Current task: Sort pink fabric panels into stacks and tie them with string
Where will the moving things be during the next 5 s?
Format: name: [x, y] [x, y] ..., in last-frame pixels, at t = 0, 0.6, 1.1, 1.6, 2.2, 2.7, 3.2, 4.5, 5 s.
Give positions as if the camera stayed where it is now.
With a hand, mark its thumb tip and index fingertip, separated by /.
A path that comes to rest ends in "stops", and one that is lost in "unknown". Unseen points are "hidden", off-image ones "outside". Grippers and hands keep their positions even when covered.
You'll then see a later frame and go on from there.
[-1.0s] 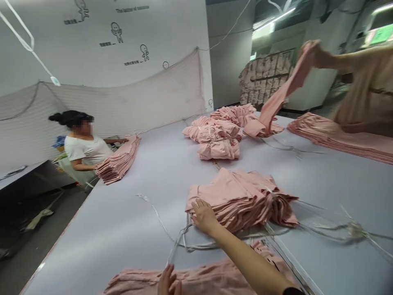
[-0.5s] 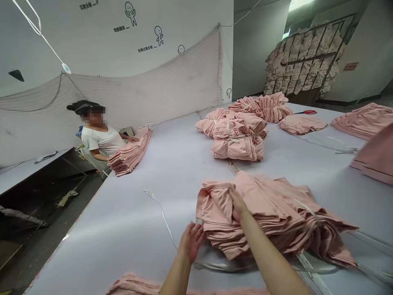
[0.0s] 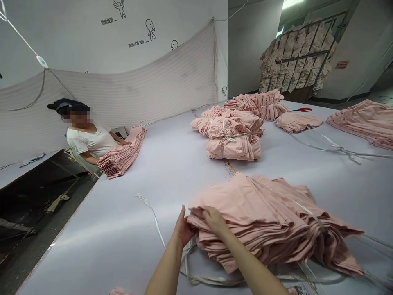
pink trousers batch with dark piping: [246, 203] [257, 216] outside outside outside outside outside outside outside
left hand: [187, 205]/[195, 217] [161, 209]/[163, 205] outside outside outside outside unknown
right hand: [202, 208]/[199, 207] [386, 195]/[359, 175] outside outside outside outside outside outside outside

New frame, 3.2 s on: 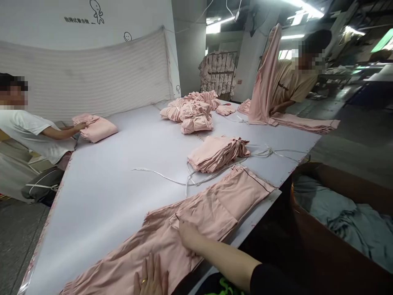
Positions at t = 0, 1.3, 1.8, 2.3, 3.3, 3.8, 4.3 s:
pink trousers batch with dark piping: [169, 244] [203, 210] [211, 205] [207, 202] stops
right hand: [180, 246]/[180, 226] [245, 174]/[241, 173] [249, 170]/[246, 171] [205, 163]/[201, 160] [225, 139]/[222, 140] stops

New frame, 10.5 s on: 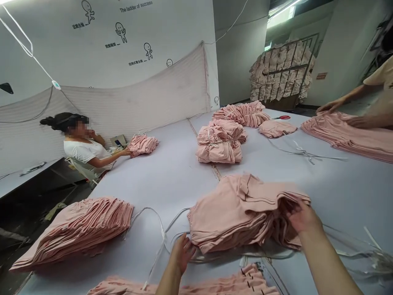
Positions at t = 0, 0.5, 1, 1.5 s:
folded pink trousers batch: [239, 209] [235, 209] [236, 208] [229, 206]
left hand: [186, 233]/[186, 235] [193, 217]/[195, 220] [190, 212]/[195, 219] [193, 210]/[192, 210]
right hand: [293, 203]/[292, 200] [285, 191]/[280, 197] [289, 191]/[285, 198] unknown

